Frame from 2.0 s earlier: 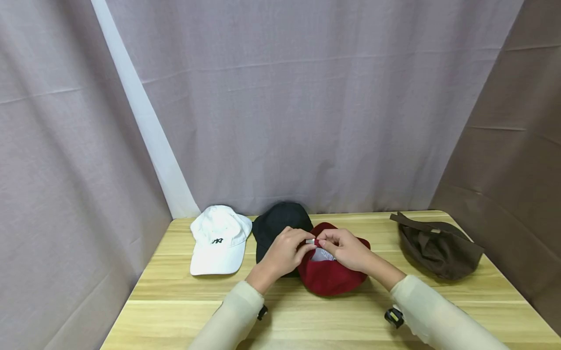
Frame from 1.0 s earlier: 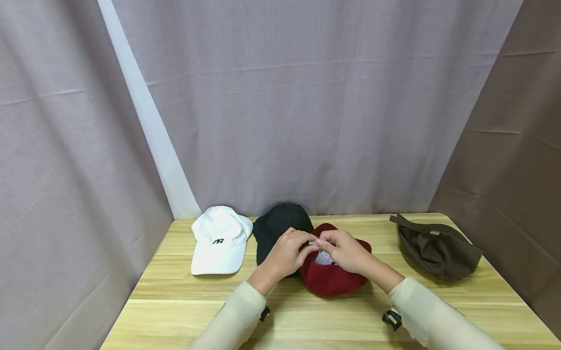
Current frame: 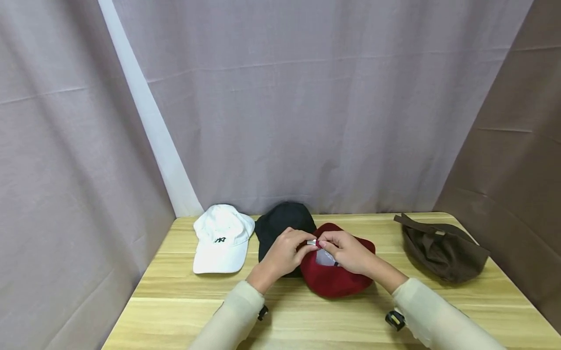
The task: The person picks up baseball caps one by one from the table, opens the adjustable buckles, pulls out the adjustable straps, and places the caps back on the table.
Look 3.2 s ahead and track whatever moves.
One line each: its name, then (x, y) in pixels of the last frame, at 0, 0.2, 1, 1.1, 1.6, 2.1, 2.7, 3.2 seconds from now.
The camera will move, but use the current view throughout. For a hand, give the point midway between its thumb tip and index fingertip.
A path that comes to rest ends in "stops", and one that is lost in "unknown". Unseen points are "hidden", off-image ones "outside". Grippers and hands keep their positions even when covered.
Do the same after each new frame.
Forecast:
left hand: (326, 244) (326, 243) (329, 242) (329, 242) (328, 242) (324, 242) (316, 248) (320, 244)
right hand: (327, 247) (327, 247) (330, 246) (331, 246) (332, 245) (335, 238) (342, 232) (345, 226)

